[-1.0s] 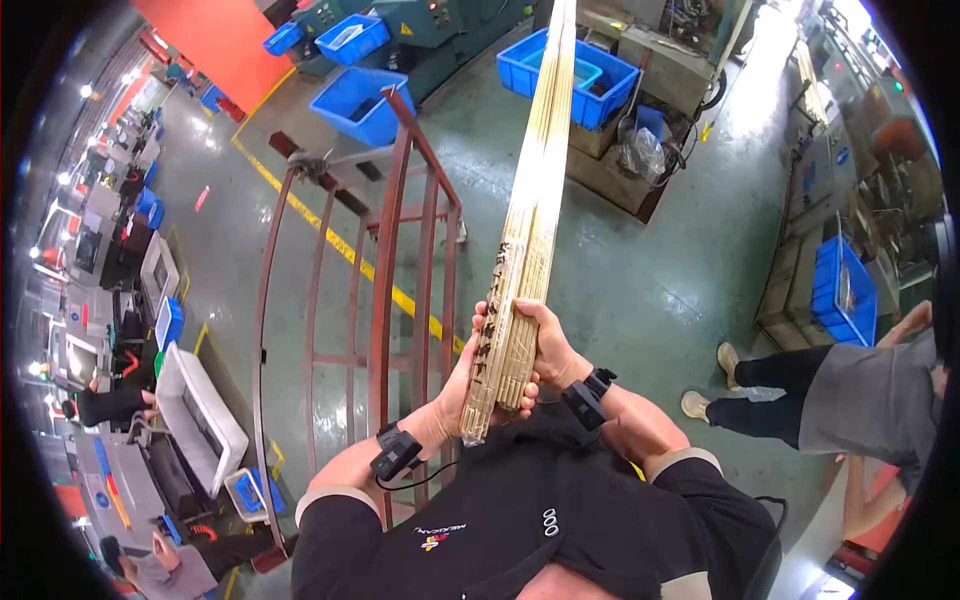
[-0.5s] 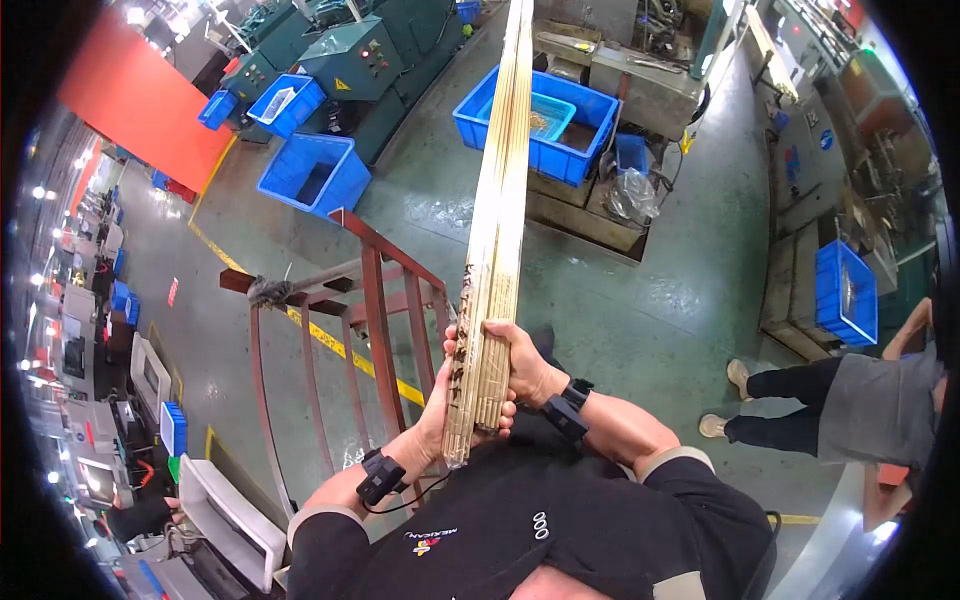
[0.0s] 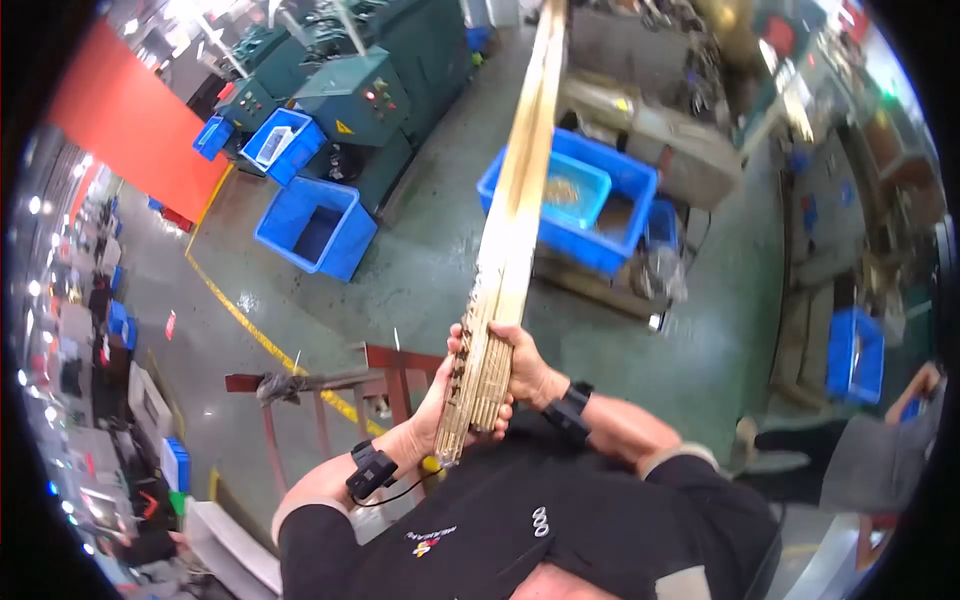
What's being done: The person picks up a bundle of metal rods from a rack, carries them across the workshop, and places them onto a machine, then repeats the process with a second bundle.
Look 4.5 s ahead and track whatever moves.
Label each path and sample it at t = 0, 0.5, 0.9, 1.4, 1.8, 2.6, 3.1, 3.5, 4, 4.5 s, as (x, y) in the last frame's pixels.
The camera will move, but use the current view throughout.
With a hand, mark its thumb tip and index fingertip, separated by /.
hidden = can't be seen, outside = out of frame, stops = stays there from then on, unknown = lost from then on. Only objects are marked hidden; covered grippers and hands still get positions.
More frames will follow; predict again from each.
brass rod bundle with black writing on its wrap: (498, 225) (492, 96) (485, 67) (426, 27) (429, 10) outside outside outside outside outside
brass rod bundle with clear tape wrap: (523, 225) (509, 97) (500, 66) (436, 26) (437, 10) outside outside outside outside outside
left hand: (451, 354)/(513, 404) (448, 166)/(494, 194) (452, 109)/(486, 127) (388, 64)/(405, 71) (395, 38)/(405, 43) outside outside outside outside outside
right hand: (493, 328)/(456, 333) (486, 147)/(458, 153) (482, 94)/(459, 101) (411, 52)/(396, 59) (414, 29)/(402, 34) outside outside outside outside outside

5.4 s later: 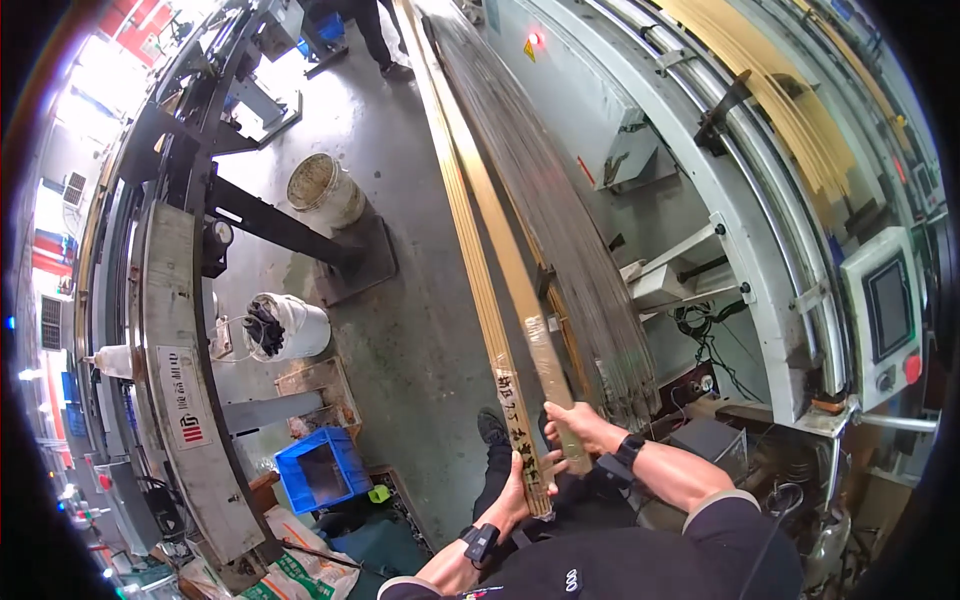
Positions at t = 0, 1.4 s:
brass rod bundle with clear tape wrap: (502, 240) (570, 211)
left hand: (509, 451)/(557, 454) (498, 443)/(522, 461)
right hand: (548, 407)/(547, 420) (630, 354)/(641, 351)

